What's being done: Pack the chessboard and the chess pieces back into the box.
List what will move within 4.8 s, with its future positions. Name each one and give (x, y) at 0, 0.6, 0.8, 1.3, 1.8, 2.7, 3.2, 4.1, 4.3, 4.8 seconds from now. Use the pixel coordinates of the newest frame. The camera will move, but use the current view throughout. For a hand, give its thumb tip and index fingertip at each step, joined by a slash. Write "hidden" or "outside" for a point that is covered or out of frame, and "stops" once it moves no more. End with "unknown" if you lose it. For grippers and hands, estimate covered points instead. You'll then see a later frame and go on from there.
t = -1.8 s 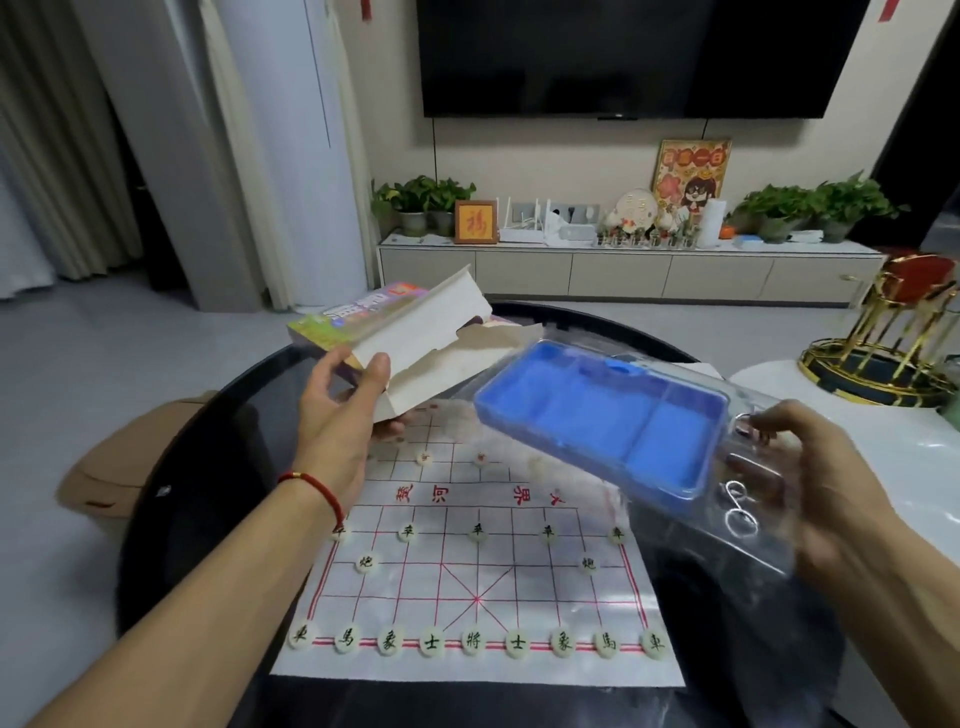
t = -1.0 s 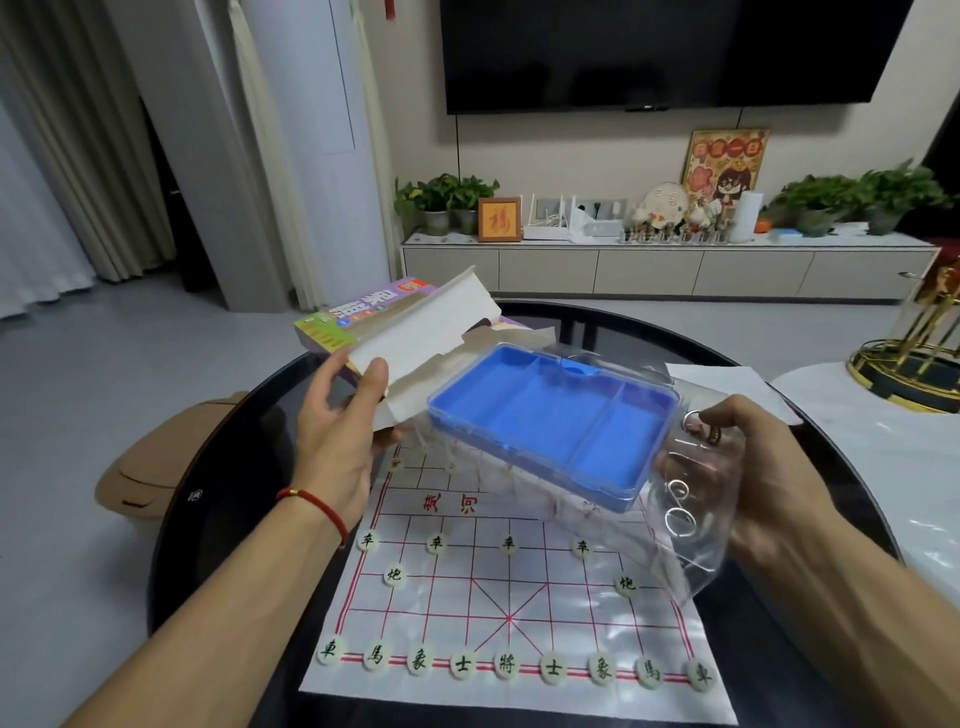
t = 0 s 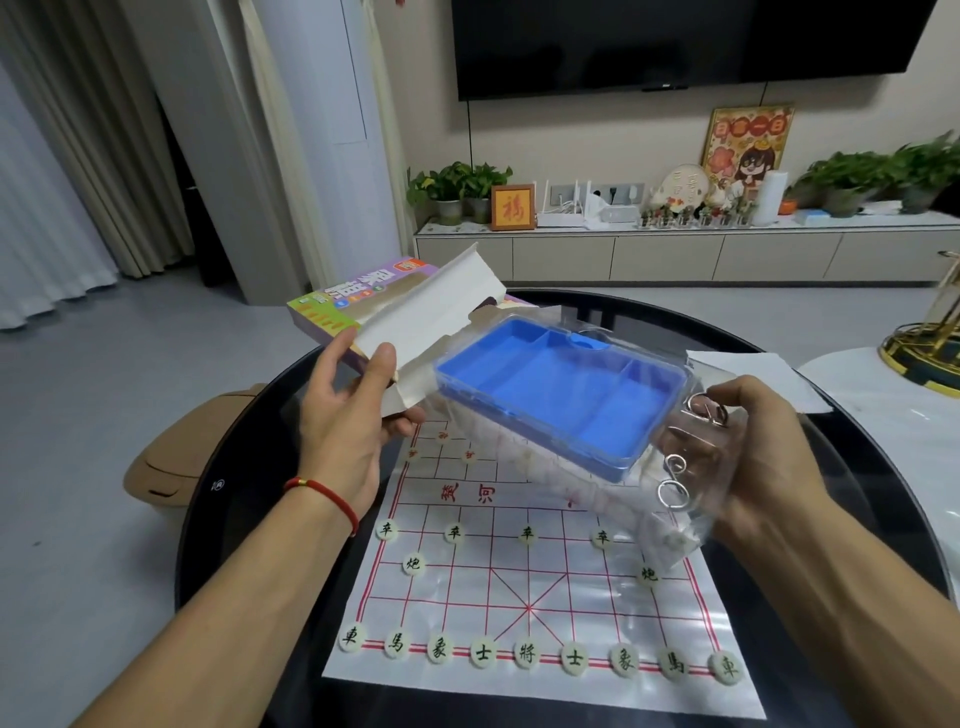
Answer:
purple cardboard chess box: (402, 318) (411, 303) (421, 297) (461, 311) (520, 334) (550, 332) (569, 323) (554, 324) (557, 318) (568, 303)
clear plastic tray with blue case: (582, 413) (557, 408) (558, 398) (518, 379) (532, 386) (559, 385) (566, 365) (563, 346) (564, 341) (574, 327)
left hand: (391, 347)/(366, 328) (395, 348)/(362, 315) (414, 357)/(383, 319) (410, 362)/(406, 333) (438, 385)/(441, 344) (486, 403)/(485, 371) (438, 368)/(496, 328) (445, 347)/(466, 319) (449, 335)/(469, 313) (445, 315)/(464, 274)
right hand: (697, 394)/(705, 407) (679, 402)/(673, 402) (671, 400)/(657, 395) (597, 371)/(609, 322) (600, 387)/(639, 332) (631, 385)/(655, 326) (655, 362)/(681, 309) (648, 349)/(660, 288) (658, 343)/(660, 286) (676, 314)/(676, 272)

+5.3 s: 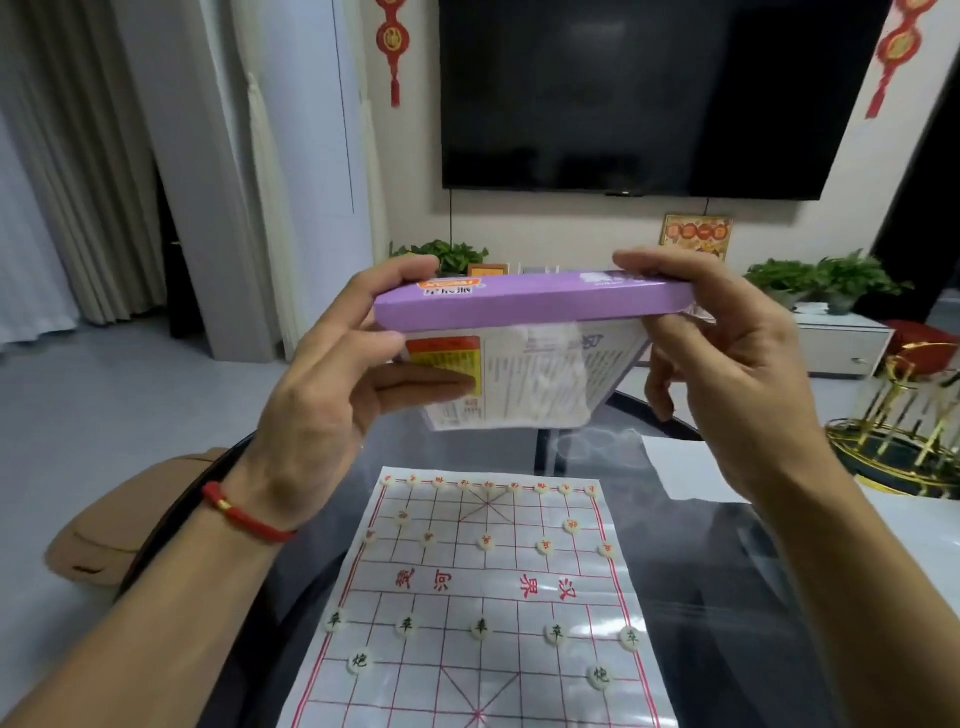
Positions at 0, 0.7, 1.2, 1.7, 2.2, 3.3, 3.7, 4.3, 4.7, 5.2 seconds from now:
purple cardboard chess box: (533, 338) (502, 318) (514, 322) (507, 330) (505, 331) (504, 342) (491, 345) (491, 360) (492, 383) (468, 443)
clear plastic tray with blue case: hidden hidden (526, 324) hidden hidden hidden hidden hidden (493, 349) (452, 406)
left hand: (390, 330)/(433, 276) (410, 303)/(428, 254) (412, 329)/(437, 284) (387, 327)/(423, 294) (400, 325)/(422, 294) (393, 339)/(408, 318) (391, 336)/(398, 327) (413, 370)/(401, 347) (416, 395)/(403, 369) (435, 512)/(410, 462)
right hand: (657, 302)/(629, 264) (619, 312)/(611, 248) (622, 313)/(614, 262) (624, 312)/(604, 262) (633, 303)/(610, 265) (610, 332)/(602, 283) (601, 346)/(588, 295) (584, 369)/(574, 324) (579, 429)/(569, 380) (544, 469)/(535, 461)

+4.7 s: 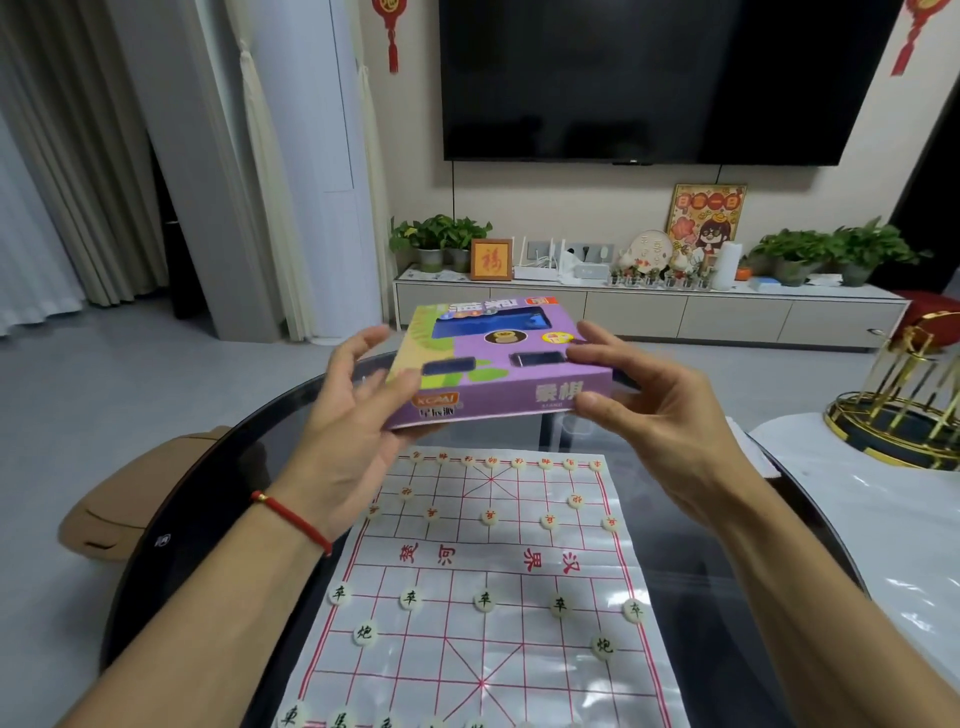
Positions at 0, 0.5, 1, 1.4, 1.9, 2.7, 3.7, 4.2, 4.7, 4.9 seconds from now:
purple cardboard chess box: (492, 357) (467, 423) (519, 386) (320, 406) (272, 444) (266, 434) (277, 427) stops
clear plastic tray with blue case: (492, 321) (455, 369) (471, 359) (304, 377) (299, 414) (301, 405) stops
white translucent plastic bag: (900, 555) (900, 555) (900, 555) hidden hidden hidden outside outside (783, 433) (703, 429)
left hand: (415, 371)/(401, 344) (436, 490)/(411, 440) (505, 428)/(503, 416) (256, 423)/(264, 422) (192, 450)/(199, 438) (269, 455)/(274, 427) (826, 585)/(848, 565) outside/(878, 476) (645, 355)/(687, 349) (558, 333)/(593, 333)
right hand: (584, 404)/(574, 354) (548, 446)/(539, 438) (631, 425)/(624, 428) (501, 474)/(499, 442) (455, 517)/(443, 488) (506, 500)/(496, 477) (932, 618)/(935, 629) outside (890, 397)/(890, 384) (802, 401)/(807, 367)

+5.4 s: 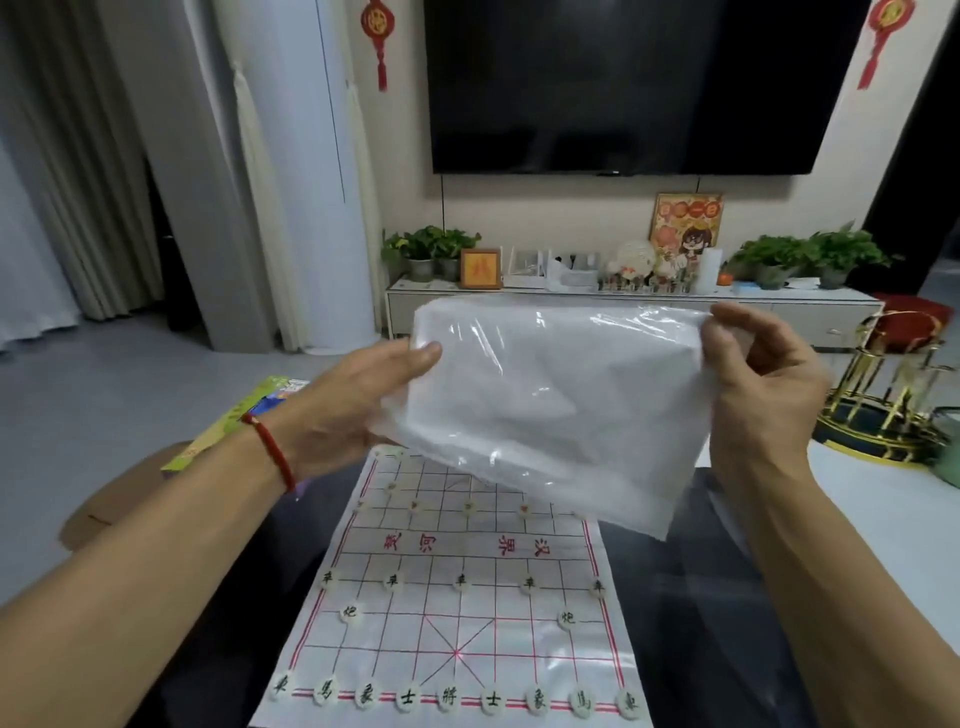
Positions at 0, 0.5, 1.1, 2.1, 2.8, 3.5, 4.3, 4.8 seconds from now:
white translucent plastic bag: (552, 402) (614, 388) (590, 405) (571, 417) (519, 376) (487, 427) (470, 462) (426, 491)
left hand: (441, 356)/(461, 367) (462, 378)/(477, 357) (468, 295)/(489, 311) (457, 325)/(412, 297) (487, 370)/(482, 370) (414, 449)/(431, 428) (430, 487)/(451, 467) (385, 477)/(399, 473)
right hand: (709, 322)/(713, 308) (778, 289)/(801, 254) (775, 287)/(774, 243) (712, 314)/(699, 318) (687, 325)/(580, 369) (561, 435)/(545, 406) (568, 373)/(494, 397) (455, 478)/(443, 464)

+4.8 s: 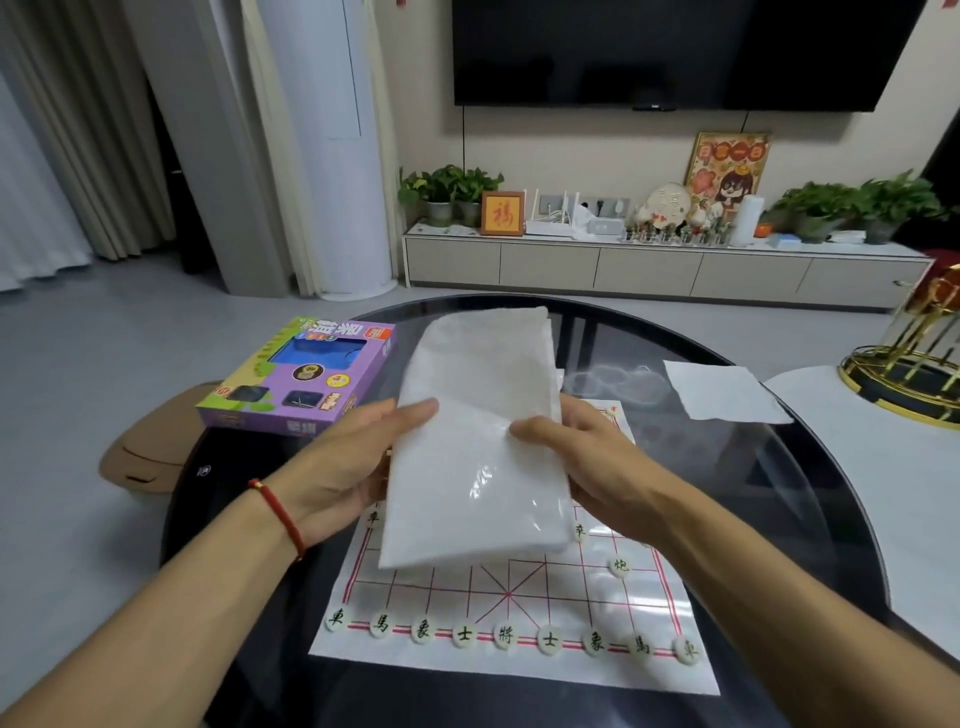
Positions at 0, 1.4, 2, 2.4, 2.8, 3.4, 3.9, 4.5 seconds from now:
white translucent plastic bag: (480, 435) (414, 451) (405, 517) (340, 484) (346, 487) (370, 506) (420, 469) (525, 439)
left hand: (439, 419)/(449, 416) (397, 464)/(401, 420) (408, 483)/(413, 434) (322, 468)/(318, 438) (298, 520)/(320, 459) (304, 478)/(350, 452) (400, 424)/(425, 445) (492, 398)/(495, 422)
right hand: (513, 422)/(498, 408) (443, 417)/(450, 397) (408, 470)/(410, 440) (333, 482)/(337, 453) (376, 505)/(352, 449) (399, 511)/(395, 450) (434, 409)/(450, 442) (683, 413)/(698, 412)

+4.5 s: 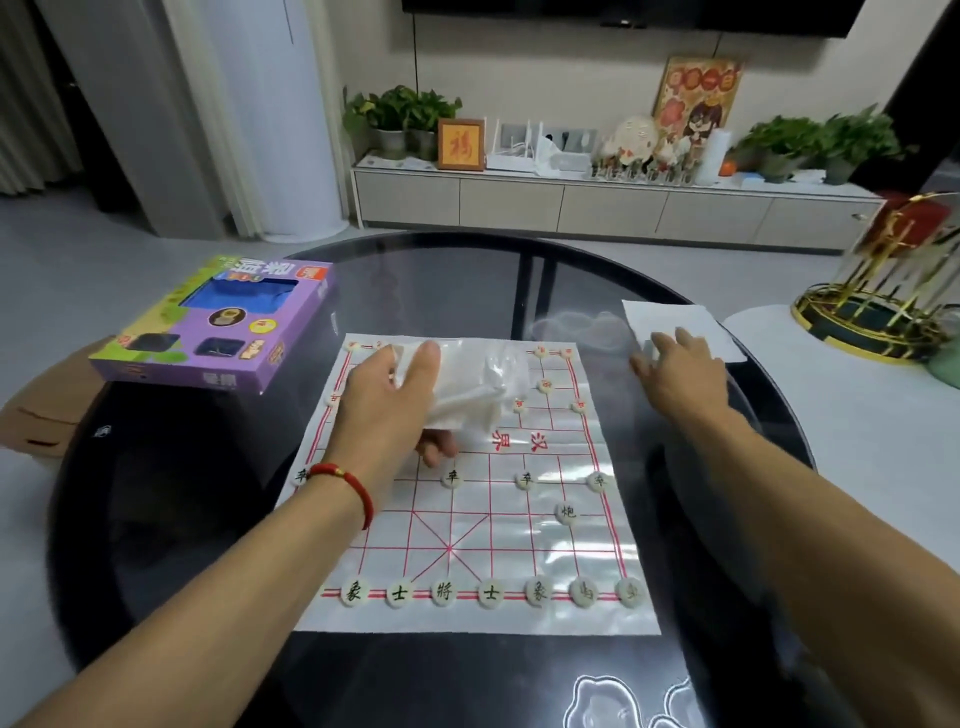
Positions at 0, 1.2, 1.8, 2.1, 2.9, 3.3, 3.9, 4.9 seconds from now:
white translucent plastic bag: (468, 384) (0, 548) outside outside outside (124, 387) (149, 387) hidden
white paper tissue: (678, 329) outside outside outside outside (79, 368) (127, 366) hidden
brown trash bin lid: (48, 405) (48, 405) (48, 405) (75, 386) outside (80, 320) (64, 323) (86, 384)
left hand: (428, 340)/(435, 367) outside outside outside outside (105, 363)/(81, 377) (118, 364)/(118, 379) outside
right hand: (640, 354)/(654, 352) outside/(9, 463) outside (45, 495)/(31, 436) (25, 335)/(9, 332) (98, 304)/(65, 285) (83, 317)/(78, 320) (97, 427)/(93, 419)

